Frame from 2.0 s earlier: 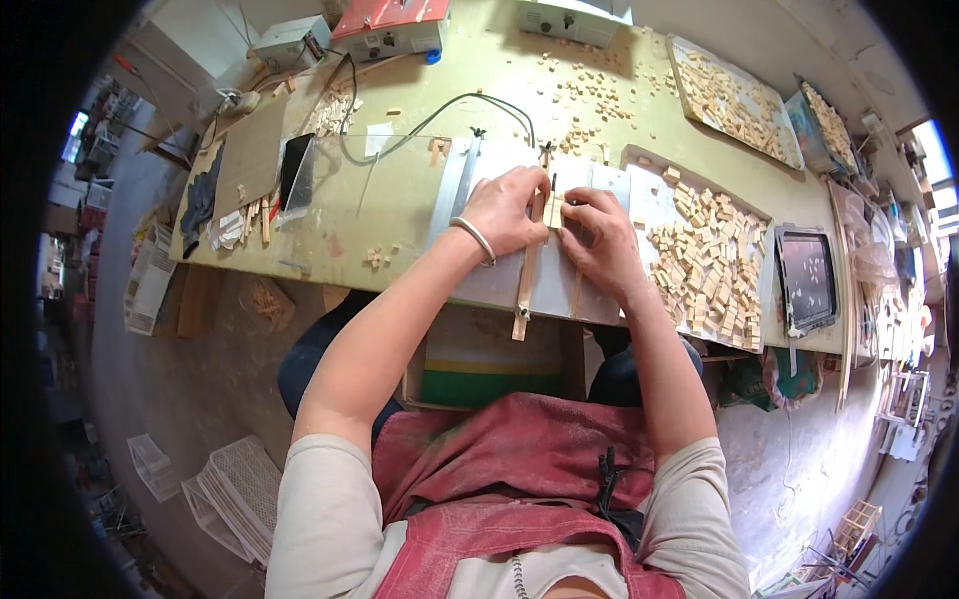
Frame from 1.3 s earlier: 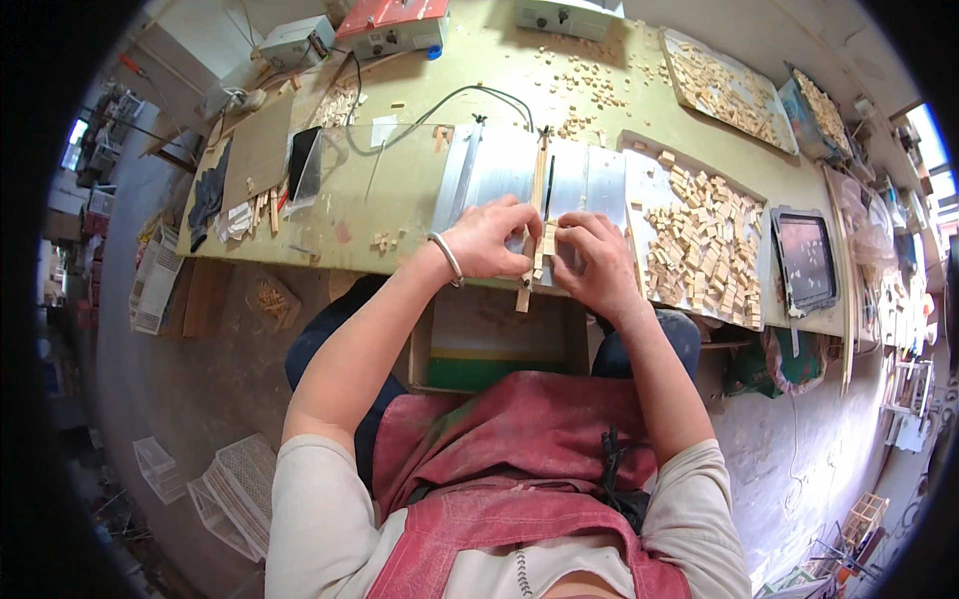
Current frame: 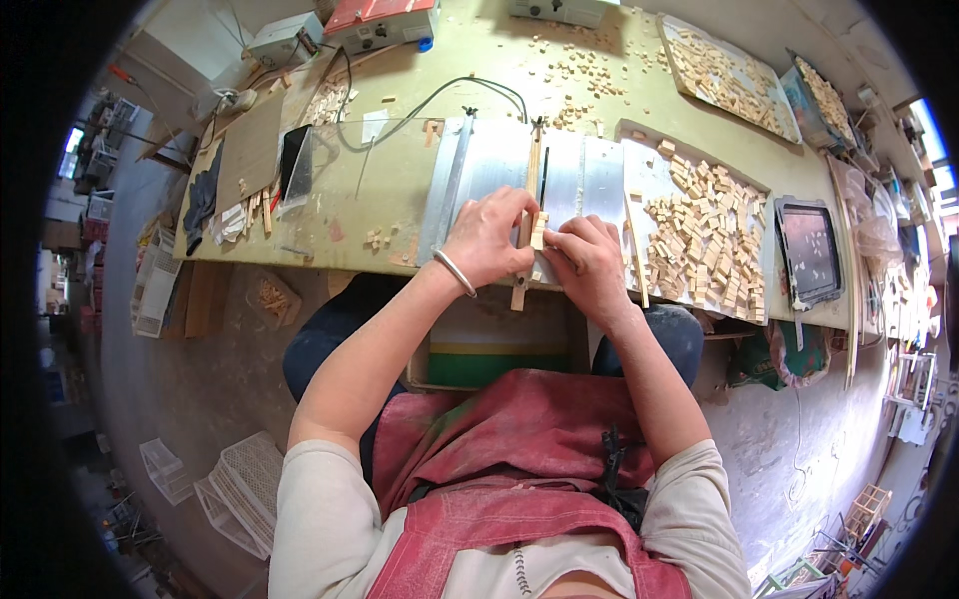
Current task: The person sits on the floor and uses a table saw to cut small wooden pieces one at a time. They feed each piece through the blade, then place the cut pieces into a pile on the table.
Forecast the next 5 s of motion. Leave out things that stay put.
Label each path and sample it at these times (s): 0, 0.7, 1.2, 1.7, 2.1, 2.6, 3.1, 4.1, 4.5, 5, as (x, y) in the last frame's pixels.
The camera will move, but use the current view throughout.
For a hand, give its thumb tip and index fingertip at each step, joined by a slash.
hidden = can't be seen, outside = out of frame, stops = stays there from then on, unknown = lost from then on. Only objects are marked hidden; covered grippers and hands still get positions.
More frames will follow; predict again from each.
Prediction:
row of small wooden blocks: (539, 231) (541, 216) (543, 202) (543, 191) (539, 201) (526, 334) hidden hidden hidden hidden
left hand: (530, 248)/(530, 218) (530, 234)/(530, 204) (532, 220)/(532, 188) (532, 207)/(534, 175) (530, 217)/(532, 185) (521, 320)/(525, 308) (490, 331)/(500, 304) (513, 296)/(525, 265) (524, 287)/(535, 263) (535, 276)/(534, 228)
right hand: (548, 252)/(546, 239) (553, 240)/(552, 235) (555, 225)/(554, 223) (555, 211)/(556, 212) (577, 195)/(579, 189) (713, 249)/(713, 244) (693, 262)/(699, 234) (558, 271)/(564, 232) (548, 275)/(551, 236) (560, 271)/(560, 247)

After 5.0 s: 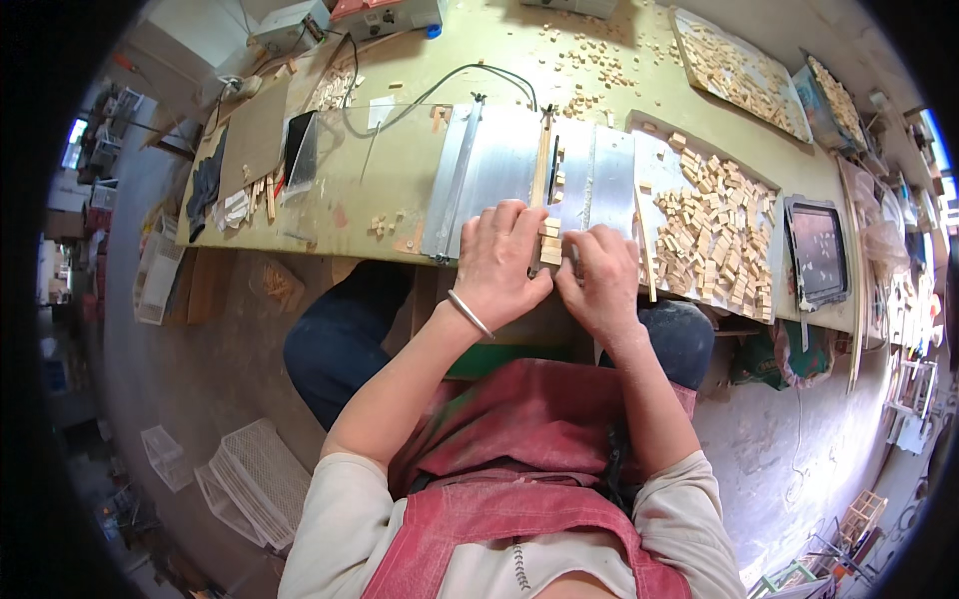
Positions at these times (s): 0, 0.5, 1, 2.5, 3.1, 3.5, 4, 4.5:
row of small wooden blocks: (551, 243) (547, 242) (550, 241) (546, 241) (547, 242) (546, 241) (548, 228) (551, 211)
long thin wooden stick: (644, 244) (644, 244) (658, 237) (657, 205) stops
left hand: (542, 266)/(542, 218) (537, 262)/(542, 224) (534, 260)/(540, 223) (537, 259)/(542, 220) (540, 257)/(544, 221) (537, 257)/(542, 218) (532, 242)/(536, 209) (535, 227)/(537, 196)
right hand: (567, 262)/(568, 237) (626, 237)/(630, 227) (662, 249)/(668, 249) (569, 260)/(563, 230) (560, 270)/(557, 248) (563, 262)/(561, 229) (563, 249)/(560, 220) (565, 231)/(566, 200)

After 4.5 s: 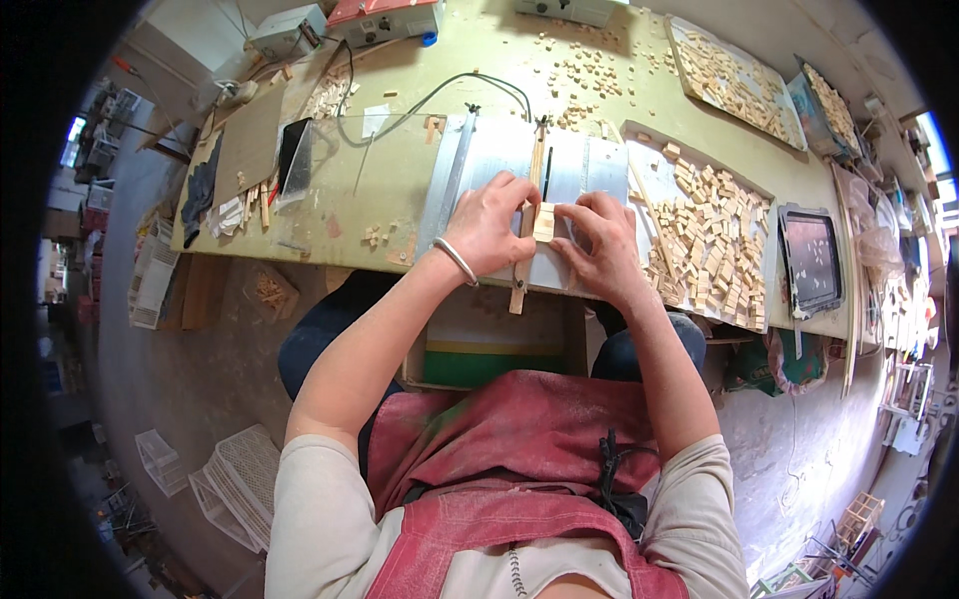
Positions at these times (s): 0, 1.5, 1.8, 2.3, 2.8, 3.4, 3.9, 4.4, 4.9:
left hand: (528, 238)/(531, 207) (526, 254)/(529, 217) (528, 258)/(528, 231) (531, 248)/(522, 220) (533, 251)/(528, 221) (531, 252)/(537, 215) (532, 251)/(537, 215) (530, 251)/(533, 215) (529, 248)/(529, 215)

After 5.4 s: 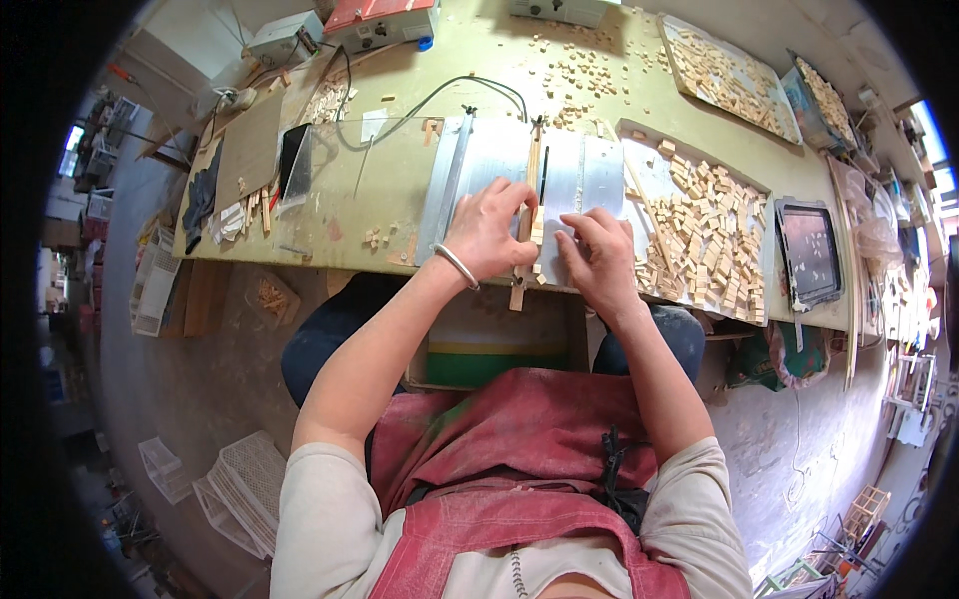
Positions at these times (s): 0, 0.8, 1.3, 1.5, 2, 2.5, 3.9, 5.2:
row of small wooden blocks: (538, 225) (540, 206) (540, 191) (540, 185) (536, 246) hidden hidden hidden
long thin wooden stick: (646, 208) (646, 208) (646, 208) (646, 208) (653, 211) (661, 216) (620, 241) (736, 222)
left hand: (528, 245)/(527, 211) (530, 224)/(529, 193) (532, 211)/(530, 181) (533, 205)/(531, 174) (531, 266)/(529, 237) (491, 327)/(496, 306) (396, 318)/(390, 295) (411, 309)/(409, 296)
right hand: (561, 237)/(564, 223) (625, 224)/(628, 213) (629, 226)/(632, 214) (631, 225)/(635, 213) (666, 226)/(676, 216) (684, 228)/(687, 228) (683, 258)/(679, 250) (683, 235)/(690, 215)

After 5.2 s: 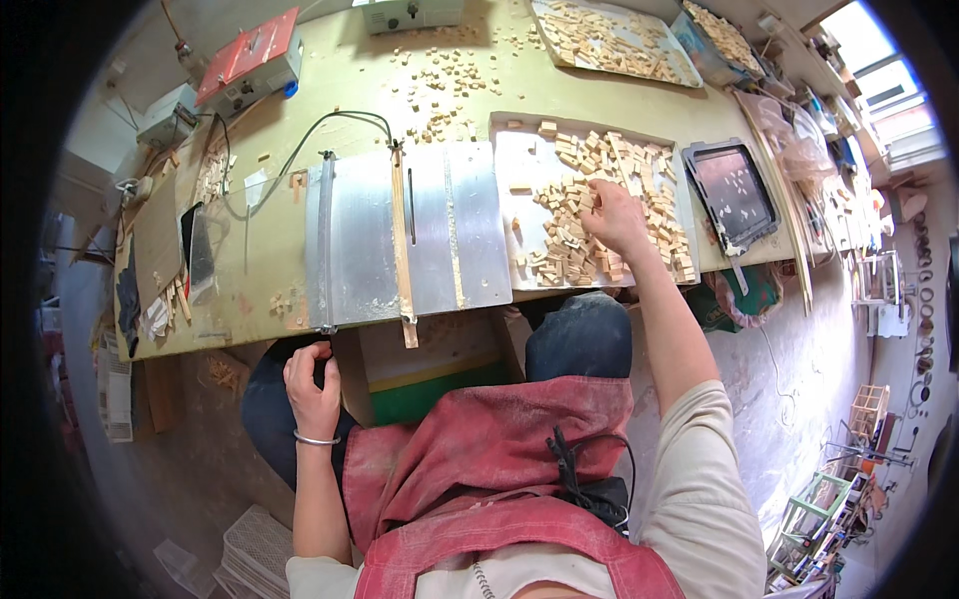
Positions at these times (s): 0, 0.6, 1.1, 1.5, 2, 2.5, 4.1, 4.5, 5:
row of small wooden blocks: hidden (608, 210) (514, 246) (421, 286) (425, 277) (428, 278) (425, 276) stops
left hand: (331, 363)/(325, 351) (332, 362)/(328, 350) (328, 363)/(322, 350) (333, 360)/(327, 347) (336, 360)/(331, 347) (322, 358)/(313, 341) (425, 292)/(417, 255) (425, 297)/(417, 255) (412, 286)/(403, 253)
right hand: (587, 213)/(591, 189) (587, 218)/(596, 190) (439, 301)/(428, 277) (445, 300)/(433, 264) (433, 292)/(430, 262) (580, 209)/(588, 206) (447, 287)/(441, 271) (446, 288)/(436, 271) (440, 284)/(431, 263)

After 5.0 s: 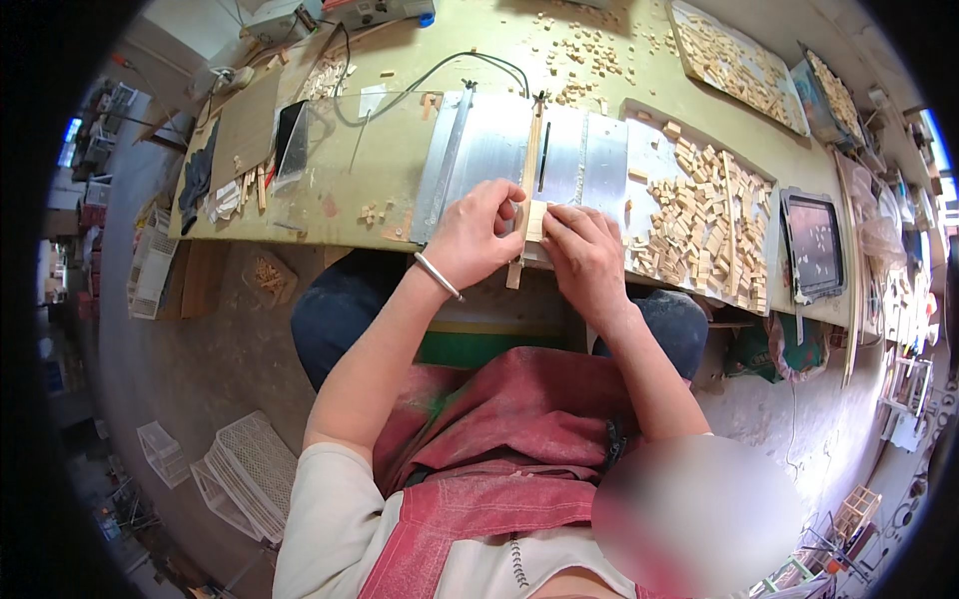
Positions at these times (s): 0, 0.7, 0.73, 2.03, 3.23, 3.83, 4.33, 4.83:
row of small wooden blocks: (535, 222) (538, 198) (537, 198) (542, 177) (533, 211) (536, 196) (538, 184) (539, 165)
left hand: (518, 233)/(517, 199) (526, 213)/(527, 181) (527, 211)/(528, 179) (530, 198)/(529, 168) (528, 227)/(528, 191) (533, 217)/(527, 181) (528, 203)/(528, 169) (534, 187)/(530, 155)
right hand: (547, 239)/(545, 217) (551, 217)/(547, 196) (551, 215)/(547, 195) (557, 192)/(552, 174) (545, 232)/(540, 210) (543, 218)/(556, 219) (630, 215)/(638, 227) (674, 222)/(674, 233)

